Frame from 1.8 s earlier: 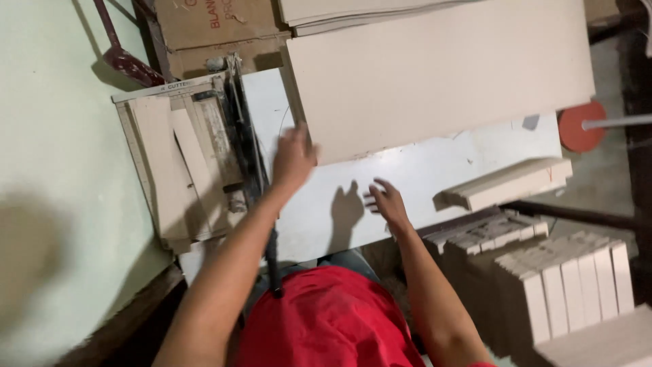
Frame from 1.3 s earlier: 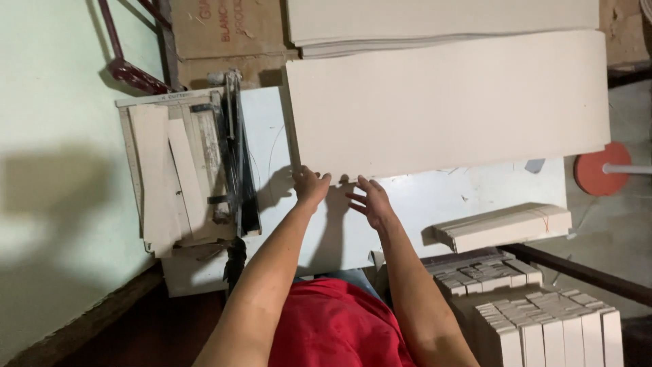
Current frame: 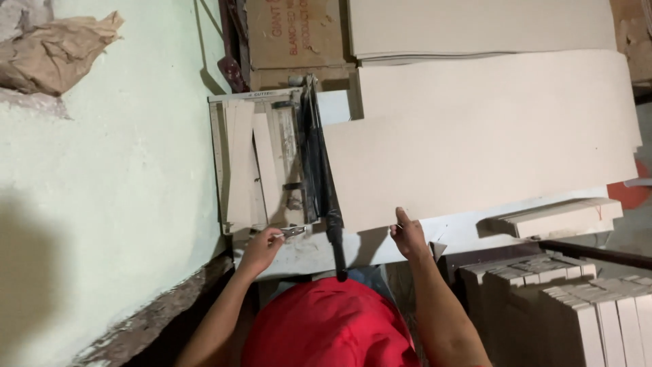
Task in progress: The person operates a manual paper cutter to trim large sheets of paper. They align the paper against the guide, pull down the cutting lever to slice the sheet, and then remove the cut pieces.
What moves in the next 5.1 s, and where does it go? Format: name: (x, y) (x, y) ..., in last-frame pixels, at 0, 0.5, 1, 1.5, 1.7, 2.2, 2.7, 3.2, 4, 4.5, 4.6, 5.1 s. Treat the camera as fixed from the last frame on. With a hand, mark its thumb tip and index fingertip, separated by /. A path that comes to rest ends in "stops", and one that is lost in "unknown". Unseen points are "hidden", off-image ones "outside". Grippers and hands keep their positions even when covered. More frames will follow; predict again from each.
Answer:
large beige paper sheet: (484, 155) (460, 139) (439, 134) (438, 123) (438, 123) (439, 129) (448, 129) (462, 145) (446, 134) stops
narrow beige paper strip: hidden hidden hidden (310, 136) (310, 136) (264, 156) (239, 154) (239, 152) stops
left hand: (283, 236)/(281, 231) (308, 192)/(303, 178) (313, 183)/(309, 144) (313, 183)/(309, 145) (311, 180)/(313, 143) (302, 205)/(295, 206) (249, 200)/(252, 190) (251, 186)/(235, 156) (311, 191)/(306, 155) (312, 194)/(310, 154) (313, 194)/(310, 154) (314, 183)/(321, 169)
right hand: (397, 208)/(401, 219) (364, 197)/(360, 203) (358, 194)/(357, 210) (327, 241)/(335, 217) (321, 238)/(341, 213) (324, 200)/(325, 191) (342, 202)/(339, 201) (393, 204)/(393, 209) (344, 202)/(349, 209) (327, 245)/(333, 219) (323, 246)/(331, 222) (314, 235)/(335, 216)

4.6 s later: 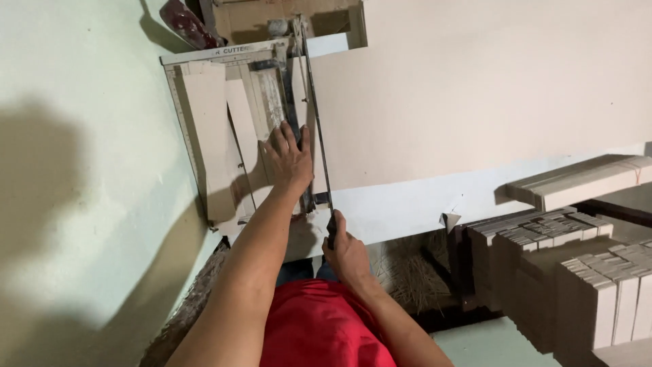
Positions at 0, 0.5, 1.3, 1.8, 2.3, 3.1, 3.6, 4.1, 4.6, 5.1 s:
large beige paper sheet: (484, 107) (484, 107) (487, 123) (485, 118) (483, 119) (491, 119) (478, 114) stops
narrow beige paper strip: (304, 114) (304, 114) (216, 136) (212, 139) (212, 139) hidden hidden hidden hidden hidden
narrow beige paper strip: hidden hidden hidden hidden (306, 122) (224, 137) (217, 134) (217, 134) (217, 134) hidden
narrow beige paper strip: hidden hidden hidden hidden hidden hidden hidden hidden (303, 117) (227, 143)
left hand: (311, 178)/(303, 131) (313, 171)/(320, 151) (240, 165)/(200, 129) (318, 178)/(307, 129) (313, 182)/(305, 134) (250, 191)/(254, 193) (285, 185)/(282, 164) (313, 181)/(298, 140) (315, 183)/(313, 146) (257, 203)/(252, 199)
right hand: (328, 243)/(336, 215) (320, 247)/(342, 215) (380, 192)/(381, 198) (373, 180)/(368, 193) (332, 246)/(341, 213) (406, 179)/(407, 186) (379, 183)/(377, 189) (328, 243)/(343, 206) (325, 253)/(345, 214) (387, 193)/(392, 195)

